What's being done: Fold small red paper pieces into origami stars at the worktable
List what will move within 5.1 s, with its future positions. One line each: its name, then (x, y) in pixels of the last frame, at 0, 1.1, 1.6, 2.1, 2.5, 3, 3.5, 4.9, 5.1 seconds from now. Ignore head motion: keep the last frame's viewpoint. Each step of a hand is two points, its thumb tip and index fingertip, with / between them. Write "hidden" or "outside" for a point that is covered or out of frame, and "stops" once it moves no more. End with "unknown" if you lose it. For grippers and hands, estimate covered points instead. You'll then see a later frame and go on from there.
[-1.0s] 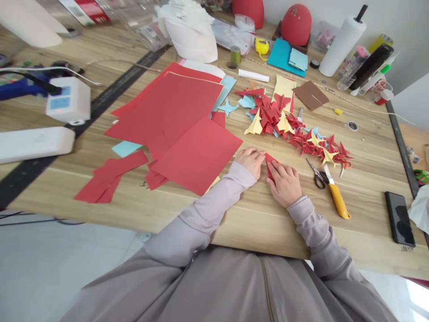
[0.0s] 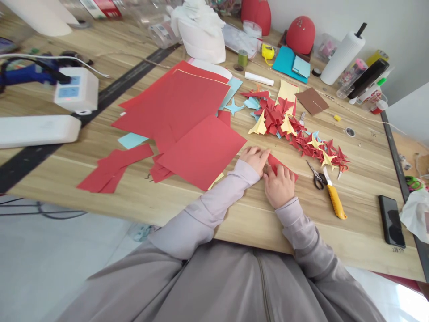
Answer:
small folded red paper: (278, 165) (275, 164) (279, 167) (280, 174) (279, 172) (279, 167) (276, 182) (277, 177) (279, 168)
left hand: (263, 168)/(269, 150) (266, 161)/(269, 154) (262, 161)/(269, 153) (262, 161)/(269, 153) (263, 161)/(269, 153) (265, 162)/(270, 153) (263, 160)/(264, 150) (263, 162)/(276, 151) (278, 191)/(277, 175)
right hand: (264, 175)/(268, 165) (266, 173)/(269, 161) (267, 180)/(267, 172) (269, 197)/(268, 192) (275, 190)/(273, 184) (266, 182)/(269, 170) (266, 162)/(268, 152) (281, 188)/(280, 178) (283, 178)/(284, 169)

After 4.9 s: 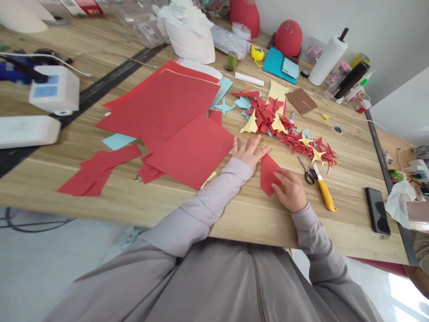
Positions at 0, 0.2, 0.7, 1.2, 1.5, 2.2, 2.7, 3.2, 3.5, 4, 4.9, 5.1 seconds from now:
small folded red paper: (269, 174) (271, 165) (272, 159) (273, 167) (273, 167) (271, 162) (270, 163) (273, 162) stops
left hand: (255, 160)/(268, 149) (270, 187)/(269, 172) (266, 179)/(271, 173) (257, 174)/(263, 174) (256, 172)/(261, 170) (260, 163)/(254, 168) (258, 163)/(256, 159) (274, 188)/(276, 169) (275, 188)/(276, 170) (275, 187)/(278, 171) (269, 185)/(277, 173) (269, 181)/(274, 170)
right hand: (273, 185)/(272, 175) (275, 175)/(276, 167) (272, 181)/(273, 167) (280, 180)/(276, 174) (279, 178)/(276, 174) (279, 166)/(282, 174) (277, 168)/(283, 172) (278, 167)/(283, 166) (280, 167)/(281, 160) (284, 167)/(281, 160) (277, 175)/(277, 173) (276, 178)/(276, 171)

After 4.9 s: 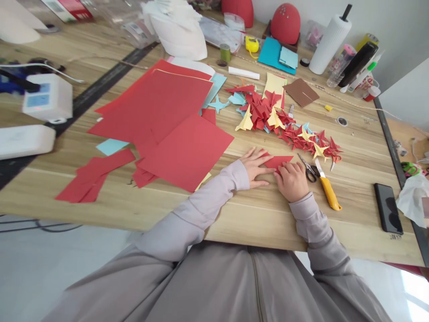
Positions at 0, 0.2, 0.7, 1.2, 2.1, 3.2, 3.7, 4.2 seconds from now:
small folded red paper: (277, 162) (275, 160) (275, 161) (276, 161) (276, 160) (274, 157) (271, 153) (271, 153)
left hand: (268, 184)/(276, 171) (268, 180)/(273, 168) (267, 181)/(273, 168) (267, 180)/(271, 168) (271, 172)/(268, 162) (265, 155)/(268, 154) (265, 155)/(268, 144) (259, 157)/(262, 157)
right hand: (276, 174)/(276, 171) (275, 177)/(275, 170) (269, 184)/(270, 171) (267, 185)/(268, 170) (261, 184)/(263, 176) (262, 174)/(266, 162) (263, 161)/(265, 157) (263, 161)/(265, 151)

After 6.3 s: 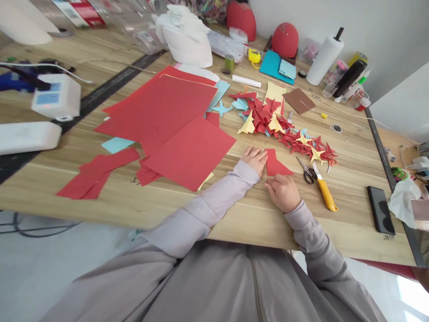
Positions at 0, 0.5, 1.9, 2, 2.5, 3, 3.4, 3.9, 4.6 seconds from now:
small folded red paper: (276, 165) (273, 166) (267, 174) (266, 176) (264, 184) (264, 183) (271, 186) (274, 189) (277, 184)
left hand: (263, 166)/(270, 158) (261, 165)/(267, 158) (271, 167)/(266, 165) (271, 169)/(265, 167) (272, 166)/(268, 166) (267, 156)/(267, 166) (276, 174)/(273, 173) (274, 174)/(271, 176) (267, 165)/(263, 166)
right hand: (267, 183)/(269, 185) (272, 171)/(280, 170) (278, 173)/(278, 173) (276, 174)/(275, 174) (272, 177)/(270, 180) (272, 177)/(270, 181) (275, 175)/(273, 175) (274, 175)/(273, 178) (279, 174)/(280, 176)

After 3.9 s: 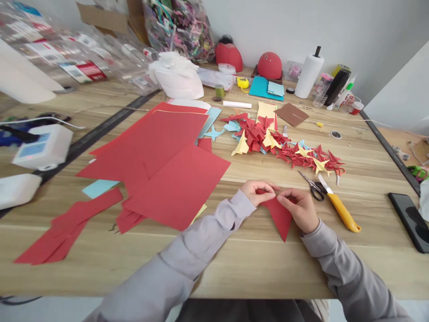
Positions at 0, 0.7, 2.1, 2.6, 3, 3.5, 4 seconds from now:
small folded red paper: (280, 213) (283, 206) (268, 201) (273, 202) (277, 189) (263, 177) (260, 178)
yellow utility knife: (340, 208) (340, 208) (340, 208) (340, 208) (340, 208) (340, 208) (335, 198)
left hand: (277, 195)/(274, 197) (267, 186)/(264, 187) (265, 184)/(264, 187) (262, 180)/(261, 183) (277, 189)/(272, 182) (266, 176)/(261, 174) (259, 172)/(247, 160)
right hand: (278, 197)/(277, 200) (283, 194)/(285, 196) (287, 190)/(285, 189) (285, 191)/(286, 194) (293, 185)/(293, 187) (321, 191)/(322, 184) (336, 202)/(332, 190)

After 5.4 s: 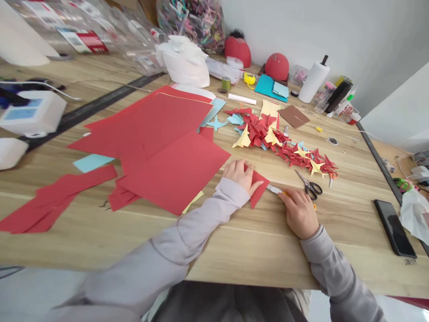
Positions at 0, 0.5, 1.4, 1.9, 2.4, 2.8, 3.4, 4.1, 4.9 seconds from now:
left hand: (260, 180)/(253, 168) (262, 186)/(257, 175) (263, 188)/(257, 173) (262, 188)/(257, 173) (262, 189)/(259, 174) (263, 189)/(260, 175) (263, 190)/(262, 175) (264, 192)/(264, 177) (266, 195)/(266, 179)

